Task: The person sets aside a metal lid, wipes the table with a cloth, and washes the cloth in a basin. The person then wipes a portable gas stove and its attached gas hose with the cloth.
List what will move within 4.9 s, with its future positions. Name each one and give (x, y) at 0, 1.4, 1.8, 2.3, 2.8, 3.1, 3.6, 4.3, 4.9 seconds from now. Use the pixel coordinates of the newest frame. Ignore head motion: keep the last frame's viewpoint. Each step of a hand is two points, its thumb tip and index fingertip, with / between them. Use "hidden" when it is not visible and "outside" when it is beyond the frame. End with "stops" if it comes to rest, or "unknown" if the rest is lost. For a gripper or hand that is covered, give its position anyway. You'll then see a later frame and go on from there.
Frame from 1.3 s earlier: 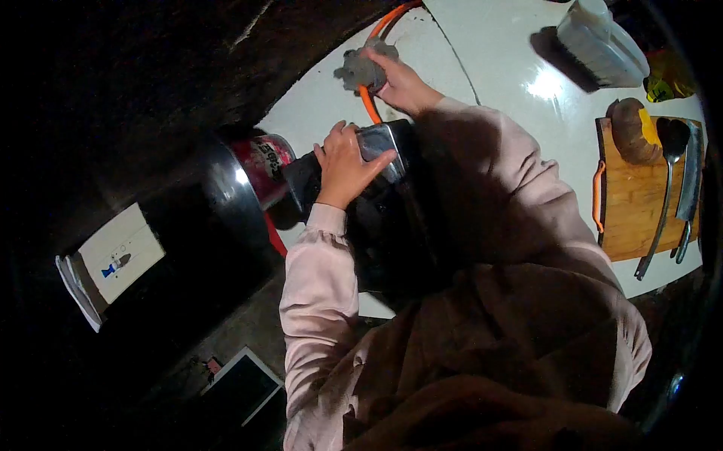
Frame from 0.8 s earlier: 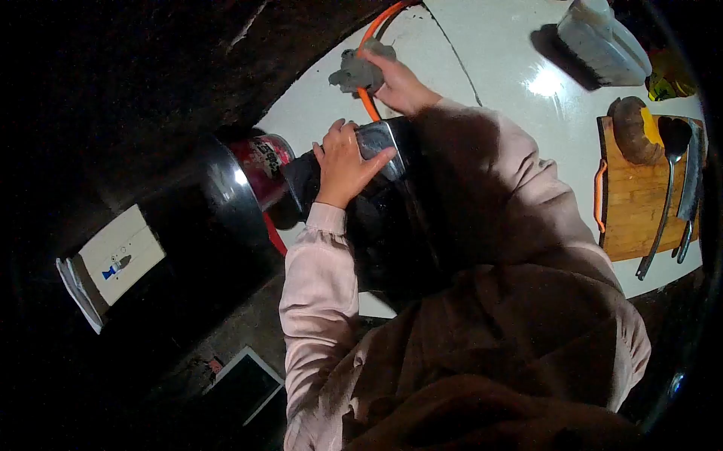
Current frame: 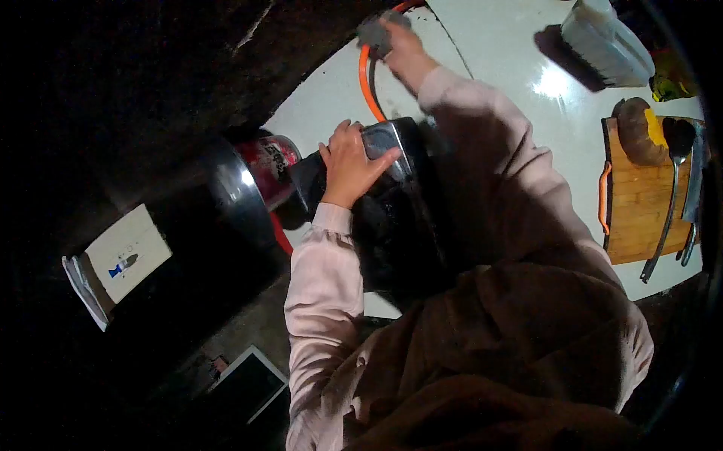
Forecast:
gray cloth: (380, 33) (373, 63) (392, 15) (383, 20) (376, 38) (388, 24) (397, 10) (392, 17) (373, 62)
orange gas hose: (363, 68) (366, 87) (367, 78) (367, 78) (368, 79) (371, 80) (373, 78) (374, 78) (368, 86)
left hand: (397, 154)/(358, 126) (400, 177)/(361, 149) (398, 181)/(361, 153) unknown
right hand: (380, 20)/(379, 20) (365, 50)/(362, 47) outside (375, 10)/(373, 9) (383, 17)/(377, 17) (394, 9)/(392, 8) outside (401, 1)/(399, 3) (374, 44)/(367, 44)

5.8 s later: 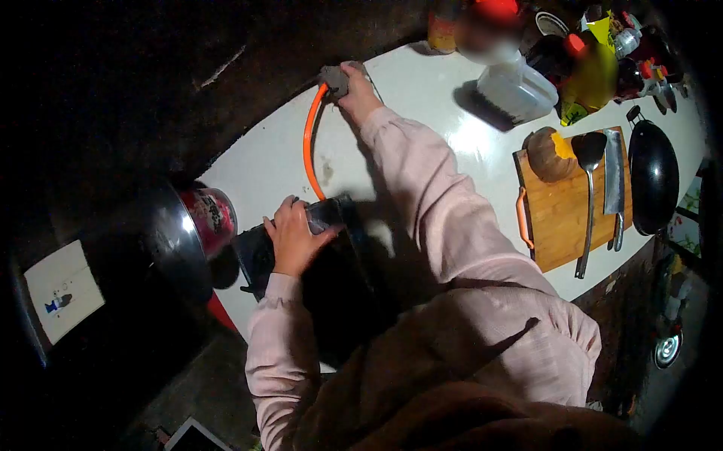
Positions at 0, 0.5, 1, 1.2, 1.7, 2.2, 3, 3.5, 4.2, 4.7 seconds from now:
gray cloth: (336, 81) (310, 128) (322, 183) (317, 179) (316, 177) (326, 103) (318, 125) (300, 94) (339, 73) (331, 80)
orange gas hose: (308, 130) (304, 142) (306, 143) (303, 146) (302, 147) (304, 138) (305, 131) stops
right hand: (339, 68)/(332, 70) (310, 102)/(306, 105) (316, 194)/(311, 184) (315, 195)/(310, 179) (315, 192)/(310, 181) (328, 73)/(326, 74) (307, 121)/(310, 120) (305, 109)/(307, 84) (351, 76)/(344, 66) (336, 89)/(331, 79)

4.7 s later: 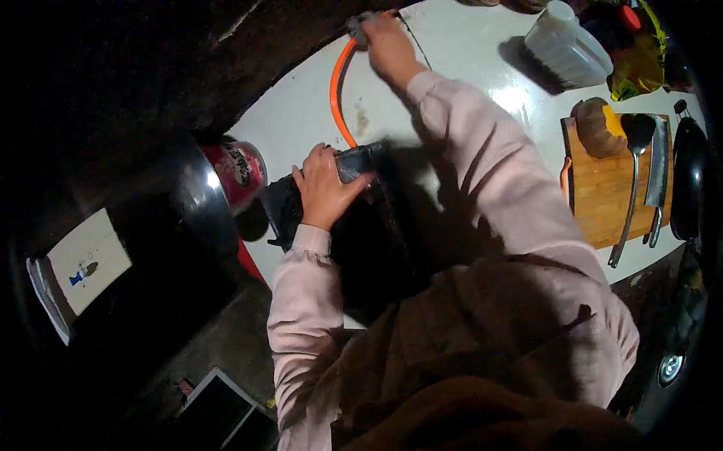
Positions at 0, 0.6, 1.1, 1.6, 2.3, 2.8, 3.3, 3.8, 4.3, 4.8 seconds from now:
gray cloth: (363, 27) (397, 16) (370, 37) (359, 34) (362, 38) (364, 34) (364, 38) (322, 70) (324, 73) (388, 144)
orange gas hose: (336, 79) (337, 74) (341, 69) (339, 71) (341, 71) (341, 72) (340, 74) (340, 89) (340, 92) (344, 116)
left hand: (369, 177)/(334, 150) (344, 80)/(329, 85) (342, 71)/(347, 90) (339, 70)/(344, 91) (335, 69)/(342, 90) (335, 71)/(341, 93) (334, 70)/(340, 92) (351, 91)/(351, 101) (350, 94)/(352, 104) unknown
right hand: (369, 36)/(363, 26) (400, 23)/(407, 6) (364, 20)/(370, 20) (347, 40)/(358, 25) (350, 23)/(361, 8) (359, 21)/(371, 11) (356, 33)/(362, 19) (330, 71)/(324, 50) (337, 75)/(333, 53) unknown

